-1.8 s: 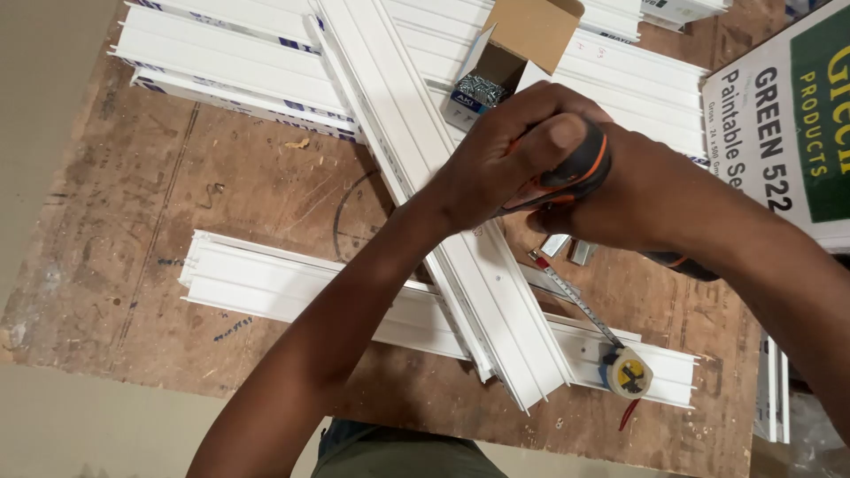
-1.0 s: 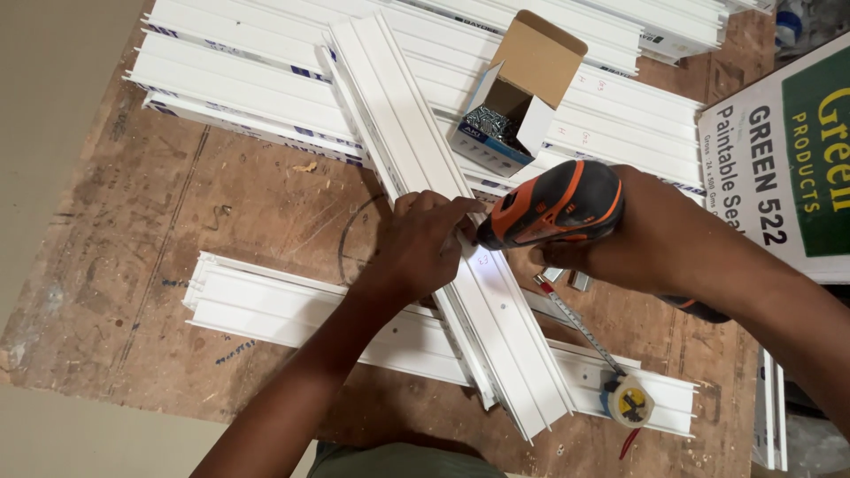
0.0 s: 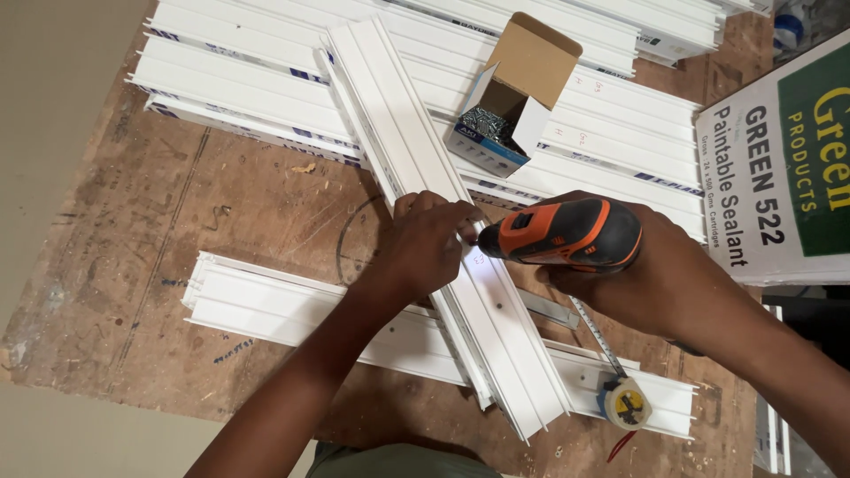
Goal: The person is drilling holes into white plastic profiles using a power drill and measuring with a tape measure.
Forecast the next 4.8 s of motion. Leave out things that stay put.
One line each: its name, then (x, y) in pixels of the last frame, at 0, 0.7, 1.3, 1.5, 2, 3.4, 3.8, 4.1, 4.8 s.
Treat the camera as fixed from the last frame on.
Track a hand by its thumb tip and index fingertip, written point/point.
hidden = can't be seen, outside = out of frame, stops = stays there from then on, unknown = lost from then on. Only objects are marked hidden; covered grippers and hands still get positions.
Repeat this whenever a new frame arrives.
orange and black cordless drill: (574, 234) (573, 231) (571, 222) (572, 222) (578, 221) (648, 278) (656, 296) (610, 319) (629, 349)
left hand: (455, 247)/(479, 220) (461, 247)/(480, 223) (449, 249)/(480, 221) (459, 251)/(478, 228) (468, 244)/(483, 224) (463, 247)/(467, 237) (393, 398)/(389, 388) (400, 383)/(389, 374) (401, 387)/(400, 384)
right hand: (542, 280)/(539, 246) (542, 279)/(536, 246) (540, 274)/(537, 240) (543, 273)/(537, 240) (550, 272)/(535, 226) (639, 327)/(676, 273) (647, 352)/(686, 315) (601, 371)/(644, 333) (617, 399)/(660, 356)

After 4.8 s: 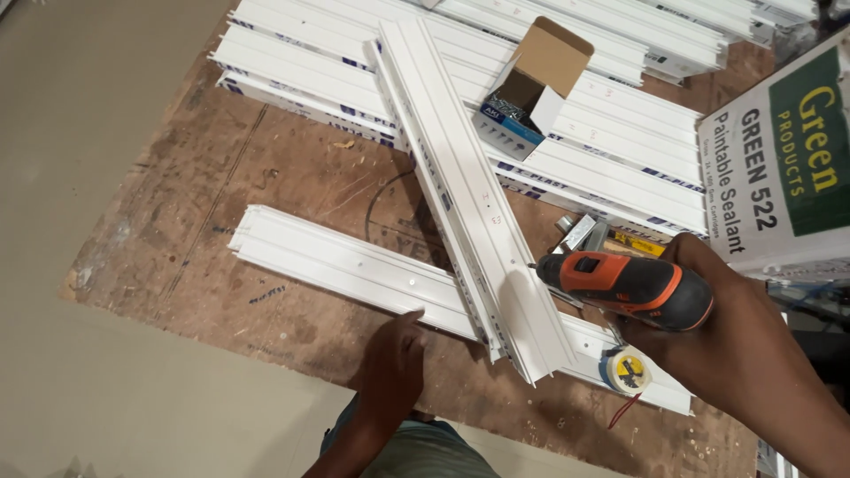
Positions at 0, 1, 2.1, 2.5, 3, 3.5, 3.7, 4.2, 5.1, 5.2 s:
orange and black cordless drill: (630, 285) (626, 185) (598, 165) (600, 164) (597, 150) (603, 146) (607, 146) (608, 149) (601, 162) (583, 174)
left hand: (419, 337)/(418, 335) (500, 225)/(501, 214) (475, 235)/(502, 223) (622, 130)/(637, 111) (615, 129)/(633, 154) (615, 129)/(634, 155) (609, 130)/(631, 151) (598, 130)/(620, 147) (574, 153)/(600, 152) (523, 150)/(531, 136)
right hand: (617, 329)/(657, 292) (599, 265)/(599, 202) (570, 248)/(570, 219) (570, 233)/(572, 180) (557, 230)/(558, 212) (554, 229)/(559, 206) (562, 228)/(563, 204) (553, 227)/(569, 197) (554, 237)/(568, 204) (561, 240)/(561, 212)

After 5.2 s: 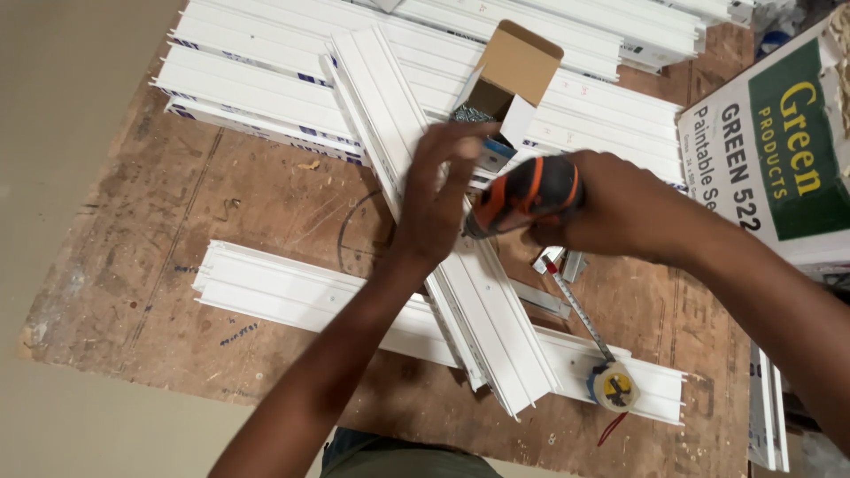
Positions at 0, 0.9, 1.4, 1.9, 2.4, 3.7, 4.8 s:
orange and black cordless drill: (531, 194) (723, 373) (715, 380) (738, 396) stops
white plastic profile with red marks: (441, 215) (439, 218) (445, 183) (441, 200) (431, 202) (414, 148) (423, 204)
left hand: (477, 152)/(489, 132) (433, 198)/(394, 181) (459, 208)/(395, 159) (425, 198)/(415, 177) (382, 185)/(444, 140) (439, 101)/(356, 44) (424, 256)/(454, 238)
right hand: (528, 244)/(527, 211) (719, 407)/(749, 351) (699, 416)/(737, 363) (635, 370)/(649, 327) (520, 440)/(528, 310) (575, 346)/(648, 290) (501, 396)/(516, 297)

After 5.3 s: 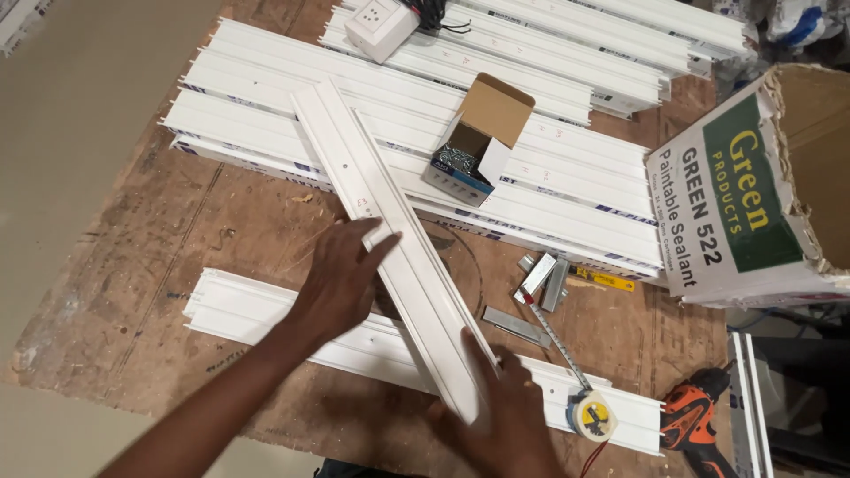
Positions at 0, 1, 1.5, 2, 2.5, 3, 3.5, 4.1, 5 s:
white plastic profile with red marks: (398, 246) (392, 195) (393, 203) (409, 220) (409, 231) (399, 227) (402, 220) stops
long silver metal strip: hidden hidden hidden hidden (521, 403) (504, 410) stops
left hand: (373, 273)/(404, 242) (430, 212)/(362, 174) (425, 218)/(366, 182) (419, 207)/(353, 165) (403, 183)/(330, 176) (396, 177)/(342, 162) (397, 177)/(346, 161) (399, 175)/(337, 167) (399, 176)/(338, 167)
right hand: (442, 404)/(477, 328) (397, 199)/(425, 195) unknown

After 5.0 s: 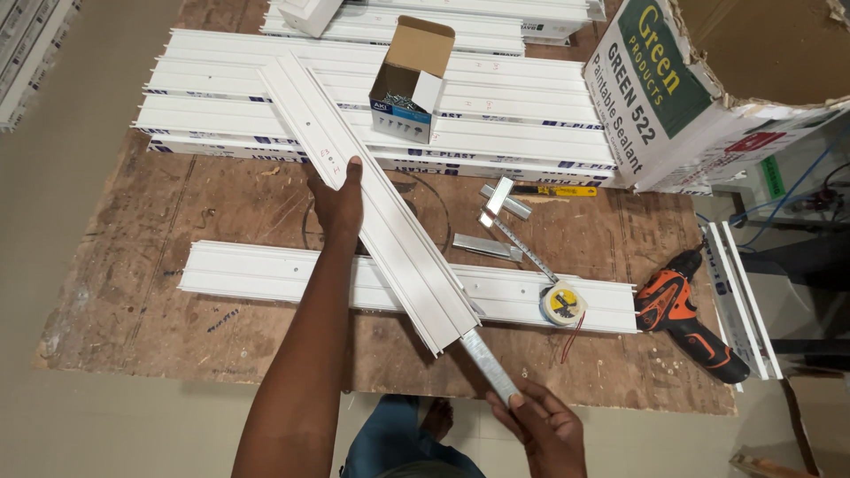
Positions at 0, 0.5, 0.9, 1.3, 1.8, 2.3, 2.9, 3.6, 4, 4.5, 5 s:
yellow and blue tape measure: (562, 304) (562, 304) (562, 304) (562, 304) (562, 304) (554, 304) (579, 324) outside outside outside (563, 475)
long silver metal strip: (490, 366) (473, 373) (461, 362) (452, 345) hidden hidden hidden hidden hidden hidden hidden
left hand: (356, 162)/(304, 165) (355, 161)/(311, 169) (356, 160)/(305, 166) (354, 159)/(309, 168) (356, 161)/(307, 168) (358, 160)/(305, 169) (358, 160)/(302, 167) (361, 160)/(318, 172) (361, 162)/(310, 169) (363, 161)/(321, 173) (365, 162)/(321, 174)
right hand: (515, 397)/(510, 384) (496, 403)/(493, 389) (474, 376)/(470, 360) (457, 350)/(455, 337) (457, 345)/(453, 336) (529, 303)/(556, 271) (563, 319)/(571, 289) (577, 477)/(568, 446) (557, 477)/(550, 441) (545, 464)/(541, 434) (545, 461)/(536, 431)

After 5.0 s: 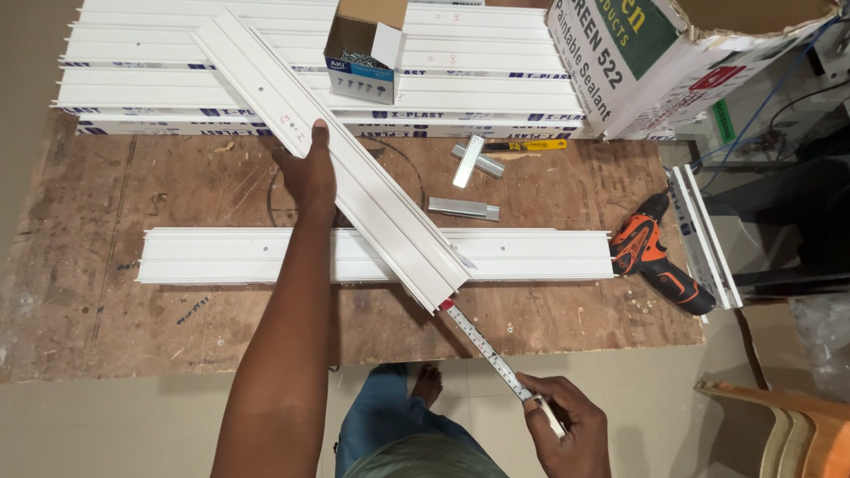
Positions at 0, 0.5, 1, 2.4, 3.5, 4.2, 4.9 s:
yellow and blue tape measure: (550, 416) (537, 406) (504, 364) (479, 328) (511, 359) (507, 383) (514, 377)
right hand: (532, 405)/(521, 379) (521, 395)/(513, 369) (487, 354)/(479, 332) (460, 318)/(453, 301) (490, 350)/(483, 329) (500, 354)/(482, 341) (477, 340)/(487, 356)

